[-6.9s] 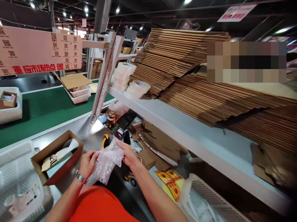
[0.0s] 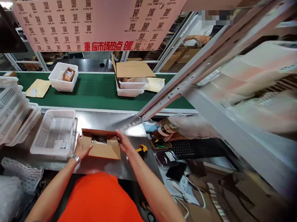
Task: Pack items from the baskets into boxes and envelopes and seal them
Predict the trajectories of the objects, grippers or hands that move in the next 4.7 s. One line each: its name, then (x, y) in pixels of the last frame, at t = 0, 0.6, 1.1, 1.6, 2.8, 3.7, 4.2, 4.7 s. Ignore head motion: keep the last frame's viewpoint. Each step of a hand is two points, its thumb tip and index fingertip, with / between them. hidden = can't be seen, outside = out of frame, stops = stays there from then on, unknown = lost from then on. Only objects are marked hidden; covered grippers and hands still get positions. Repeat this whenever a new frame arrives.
small brown cardboard box: (100, 145) (102, 147) (102, 146) (101, 150) (100, 150) (106, 152) (109, 153) hidden
yellow and black tape dispenser: (141, 150) (141, 150) (139, 153) (141, 155) (115, 154) (111, 152) (142, 186) hidden
left hand: (91, 145)/(79, 134) (89, 141)/(89, 134) (93, 137)/(93, 134) (93, 139)/(95, 135) (104, 133)/(103, 143) unknown
right hand: (116, 132)/(114, 135) (113, 145)/(117, 135) (129, 149)/(136, 147) (129, 156)/(131, 152) (117, 154)/(116, 147) (109, 157)/(111, 148) (140, 190)/(138, 175) unknown

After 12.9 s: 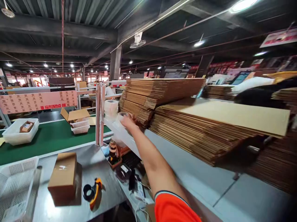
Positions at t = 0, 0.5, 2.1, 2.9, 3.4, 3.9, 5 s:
yellow and black tape dispenser: (93, 192) (93, 192) hidden (89, 208) (78, 214) (83, 216) outside
roll of clear packing tape: (124, 118) (116, 124) (66, 208) (83, 201) outside outside outside
right hand: (120, 118)/(121, 117) (111, 132)/(112, 128) unknown

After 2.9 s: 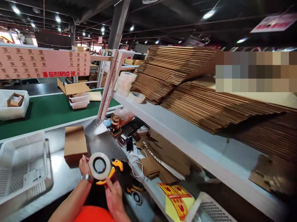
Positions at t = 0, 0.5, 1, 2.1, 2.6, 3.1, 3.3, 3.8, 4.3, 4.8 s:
yellow and black tape dispenser: (110, 171) (102, 177) (106, 177) (111, 182) (108, 168) (105, 157) (104, 153) (107, 152) stops
roll of clear packing tape: (100, 166) (95, 184) (97, 186) (108, 184) (108, 170) (108, 158) (108, 154) stops
small scrap of tape: hidden hidden hidden (90, 153) (95, 157) (100, 160) (101, 158) (135, 175) (150, 186) (171, 191)
left hand: (86, 152)/(89, 159) (83, 156)/(84, 162) (84, 167)/(83, 169) (94, 155)/(91, 149) (130, 200)/(135, 206) (106, 158)/(98, 153) (107, 157)/(99, 153) (143, 177)/(134, 168) unknown
right hand: (107, 176)/(106, 169) (97, 187)/(99, 170) (93, 187)/(98, 176) (110, 187)/(114, 173) unknown

